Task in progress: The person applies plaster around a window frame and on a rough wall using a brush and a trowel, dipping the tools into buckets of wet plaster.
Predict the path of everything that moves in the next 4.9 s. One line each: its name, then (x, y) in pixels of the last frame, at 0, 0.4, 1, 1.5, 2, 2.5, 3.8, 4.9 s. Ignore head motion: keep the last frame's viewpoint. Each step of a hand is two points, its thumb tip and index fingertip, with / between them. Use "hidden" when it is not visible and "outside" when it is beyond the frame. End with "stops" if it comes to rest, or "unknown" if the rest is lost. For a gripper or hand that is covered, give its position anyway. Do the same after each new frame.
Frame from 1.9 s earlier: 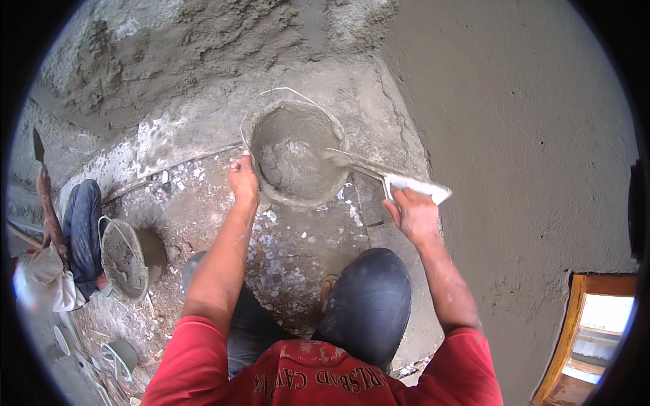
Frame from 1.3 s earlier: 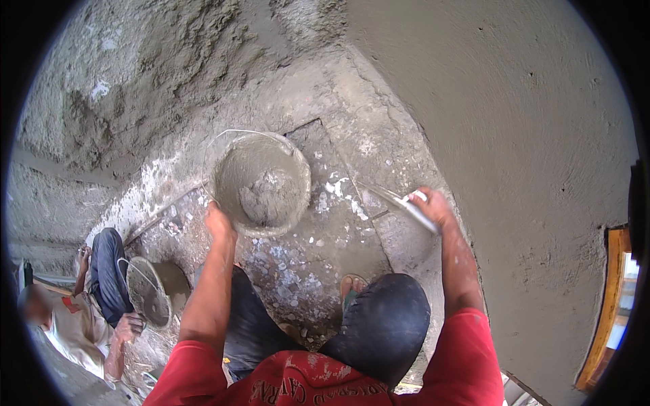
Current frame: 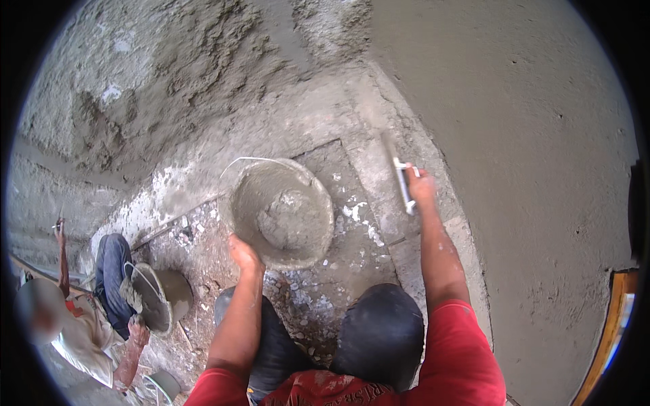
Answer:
white-handled plastering trowel: (398, 173) (406, 188) (457, 244) (442, 196) (360, 198) (444, 261) (410, 172) (450, 198)
left hand: (232, 235)/(242, 230) (233, 232)/(245, 226) (231, 233)/(242, 228) (235, 233)/(245, 227) (242, 231)/(251, 226) (280, 188)/(270, 182) (181, 251)/(174, 241) (220, 211)/(221, 212)
right hand: (407, 166)/(413, 174) (417, 182)/(423, 190) (463, 247)/(474, 251) (440, 187)/(454, 192) (351, 224)/(362, 206) (451, 270)/(456, 274) (408, 168)/(410, 172) (459, 204)/(464, 209)

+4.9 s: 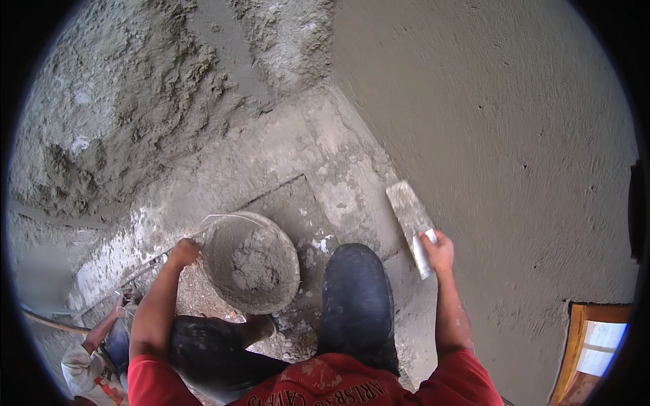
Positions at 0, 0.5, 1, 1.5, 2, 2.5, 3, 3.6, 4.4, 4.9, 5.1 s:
white-handled plastering trowel: (412, 227) (384, 184) (345, 209) (427, 238) (429, 220) (430, 220) (429, 238) (420, 215) (406, 175) (389, 147) (382, 142)
left hand: (199, 252)/(200, 252) (205, 243)/(195, 240) (165, 212)/(162, 201) (210, 234)/(204, 217) (223, 242)/(214, 226) (225, 249)/(215, 233) (227, 250)/(219, 234) (229, 251)/(220, 233) (227, 262)/(218, 242) (224, 270)/(217, 248) (227, 278)/(221, 253)
right hand: (422, 234)/(427, 236) (378, 180)/(385, 182) (334, 230)/(344, 209) (422, 259)/(426, 253) (417, 235)/(427, 231) (417, 235)/(428, 229) (418, 254)/(427, 249) (409, 232)/(417, 223) (392, 185)/(402, 178) (377, 160)/(386, 153) (368, 157)/(376, 150)

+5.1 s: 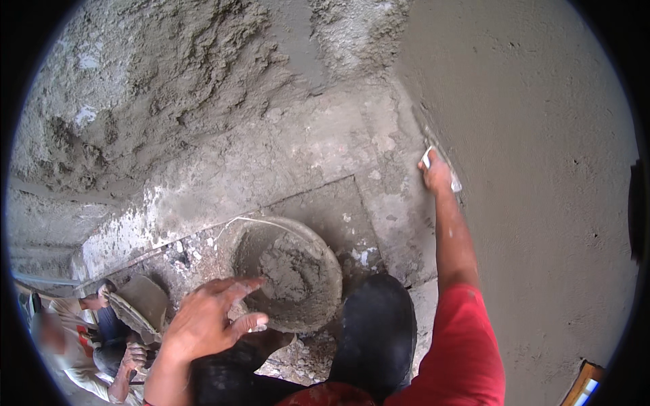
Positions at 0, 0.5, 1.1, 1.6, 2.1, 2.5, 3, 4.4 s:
white-handled plastering trowel: (438, 150) (429, 128) (413, 124) (423, 128) (443, 274) (401, 165) (403, 158) (402, 198)
left hand: (266, 320)/(257, 282) (265, 324)/(256, 288) (264, 321)/(253, 289) (272, 342)/(266, 307) (270, 311)/(260, 275) (279, 323)/(270, 286) (280, 306)/(265, 277) (278, 335)/(265, 308)
right hand: (420, 165)/(429, 157) (412, 138)/(424, 132) (398, 136)/(407, 131) (411, 149)/(422, 145) (444, 284)/(449, 289) (397, 157)/(407, 161) (410, 157)/(416, 155) (402, 219)/(411, 210)

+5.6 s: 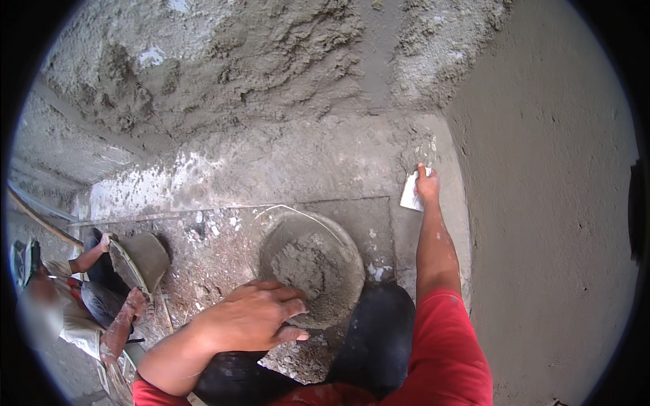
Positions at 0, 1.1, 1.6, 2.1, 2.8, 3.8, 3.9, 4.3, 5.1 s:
white-handled plastering trowel: (418, 171) (423, 159) (435, 190) (397, 187) (430, 151) (391, 192) (384, 174) (383, 157) (345, 160)
left hand: (307, 337)/(301, 308) (293, 345)/(297, 314) (297, 352)/(302, 319) (315, 355)/(326, 323) (303, 359)/(318, 327) (297, 367)/(308, 333) (306, 374)/(321, 340) (307, 378)/(321, 344) (285, 362)/(296, 330)
right hand: (418, 163)/(423, 172) (414, 156)/(424, 161) (414, 189)/(426, 192) (379, 201)/(388, 198) (414, 151)/(424, 154) (384, 200)/(401, 198) (366, 186)/(381, 182) (392, 180)/(409, 169) (346, 156)/(360, 156)

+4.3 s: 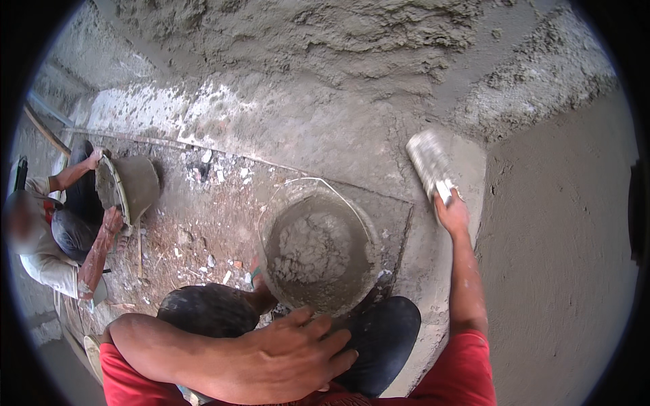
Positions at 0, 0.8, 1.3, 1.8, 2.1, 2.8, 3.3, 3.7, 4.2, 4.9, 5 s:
white-handled plastering trowel: (434, 170) (397, 157) (356, 154) (395, 196) (316, 166) (271, 165) (259, 149) (245, 151) (208, 138) (272, 136) (246, 137)
left hand: (329, 386)/(352, 353) (309, 366)/(327, 332) (309, 361)/(325, 328) (286, 342)/(299, 309) (294, 347)/(311, 312) (275, 340)/(294, 311) (271, 332)/(292, 306) (270, 333)/(281, 308) (277, 323)/(281, 299) (292, 347)/(291, 320) (293, 351)/(291, 324)
right hand: (434, 195)/(451, 191) (402, 154)/(411, 158) (350, 155)/(367, 148) (402, 196)/(413, 184) (318, 163)/(331, 148) (273, 165)/(286, 148) (257, 138)/(276, 128) (243, 148)/(258, 135) (208, 134)/(224, 125) (279, 122)/(285, 144) (251, 118)/(259, 138)

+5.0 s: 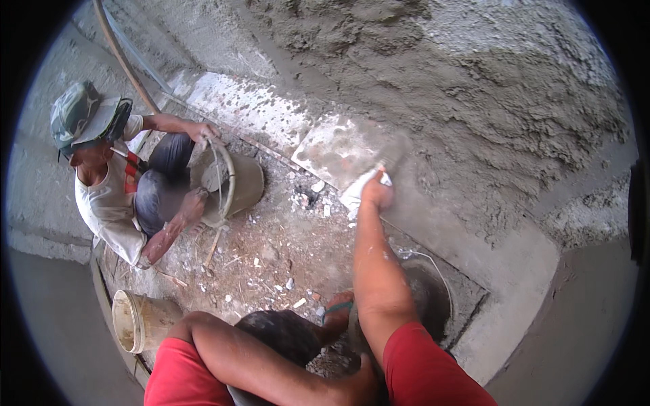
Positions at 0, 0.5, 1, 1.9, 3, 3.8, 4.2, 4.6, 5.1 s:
white-handled plastering trowel: (370, 183) (382, 155) (457, 222) (386, 189) (480, 231) (488, 218) (532, 288) (461, 337) (440, 349)
left hand: (363, 399)/(369, 376) (363, 391)/(369, 367) outside/(359, 391) outside/(357, 392) outside/(347, 399) outside/(349, 404) outside/(371, 403) outside outside
right hand: (381, 167)/(381, 187) (388, 144)/(393, 159) (464, 216)/(459, 226) (390, 174)/(396, 182) (485, 232)/(497, 233) (495, 225)/(511, 228) (520, 300)/(544, 283) (440, 351)/(451, 334) (444, 348)/(455, 350)

